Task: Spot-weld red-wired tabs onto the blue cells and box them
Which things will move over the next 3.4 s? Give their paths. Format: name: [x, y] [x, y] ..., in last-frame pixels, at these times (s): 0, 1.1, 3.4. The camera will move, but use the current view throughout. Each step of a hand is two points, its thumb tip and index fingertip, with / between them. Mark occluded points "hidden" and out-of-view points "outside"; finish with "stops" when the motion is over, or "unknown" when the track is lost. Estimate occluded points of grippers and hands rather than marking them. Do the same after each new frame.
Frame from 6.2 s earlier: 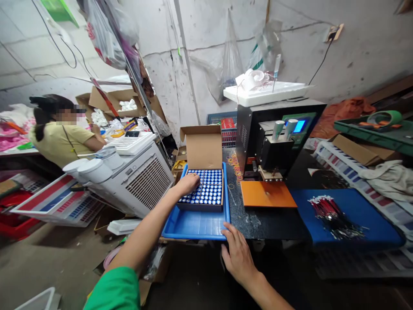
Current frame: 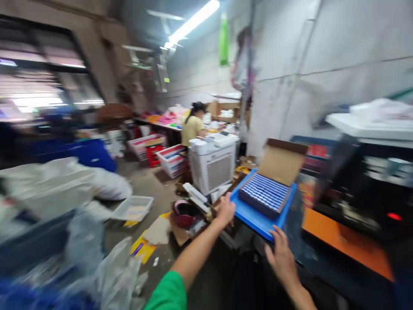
open cardboard battery box: [271, 179] [272, 172] [256, 158]
batch of blue cells: [265, 192] [264, 186] [254, 187]
blue plastic tray: [261, 207] [255, 190] [255, 190]
right hand: [270, 243]/[270, 232] [291, 174]/[288, 179] [294, 173]/[293, 167]

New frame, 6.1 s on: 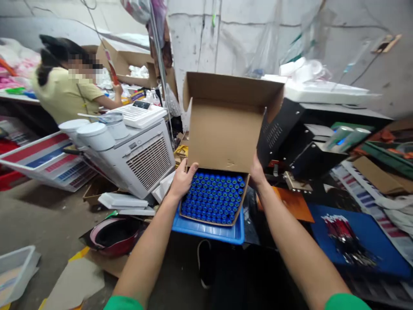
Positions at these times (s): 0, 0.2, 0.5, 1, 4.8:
open cardboard battery box: [219, 164] [217, 162] [216, 163] [222, 131] hidden
batch of blue cells: [213, 197] [212, 197] [211, 193] [218, 154] [311, 258]
left hand: [198, 162]/[198, 155] [198, 159]/[198, 154] [198, 153]/[198, 153] [204, 121]/[202, 124] unknown

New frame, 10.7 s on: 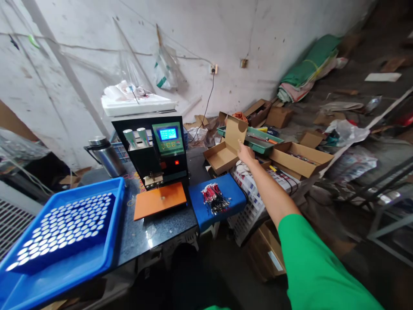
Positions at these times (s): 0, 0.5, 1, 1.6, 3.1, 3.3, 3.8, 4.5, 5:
batch of blue cells: [66, 227] [66, 227] [66, 227] [66, 227] [72, 235] [75, 233] [74, 236] [81, 225] [81, 225]
right hand: [239, 150]/[241, 141] [243, 147]/[245, 139] [241, 162]/[240, 159] [252, 240]/[252, 234] [66, 254]/[83, 224] [69, 245]/[88, 218] [76, 231]/[89, 218] [113, 251]/[106, 246] [223, 188]/[221, 190]

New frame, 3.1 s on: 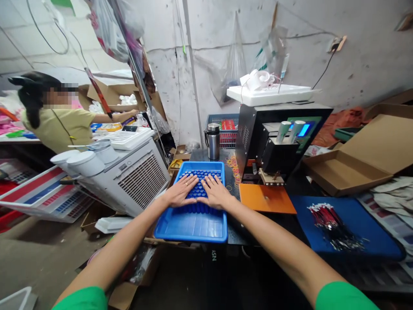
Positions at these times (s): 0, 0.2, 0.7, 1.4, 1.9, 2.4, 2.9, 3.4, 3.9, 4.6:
blue plastic tray: [196, 204] [196, 204] [196, 204] [199, 194] [204, 190] stops
red-wired tab: hidden hidden hidden hidden hidden hidden [320, 198] [340, 193] [328, 196] [274, 225]
left hand: [197, 200]/[200, 179] [199, 196]/[200, 175] [200, 197]/[201, 178] [187, 200]/[179, 200] [270, 233]/[266, 230] [269, 226]/[266, 225] [267, 226]/[265, 227] [268, 226]/[264, 227] [300, 217]/[290, 211] [285, 228]/[278, 234]
right hand: [197, 197]/[202, 180] [197, 191]/[203, 176] [202, 184]/[205, 176] [242, 216]/[233, 208] [362, 205]/[352, 205] [331, 196]/[325, 198] [327, 200]/[320, 200] [343, 183]/[340, 186] [338, 192]/[333, 195] [280, 224]/[277, 226]

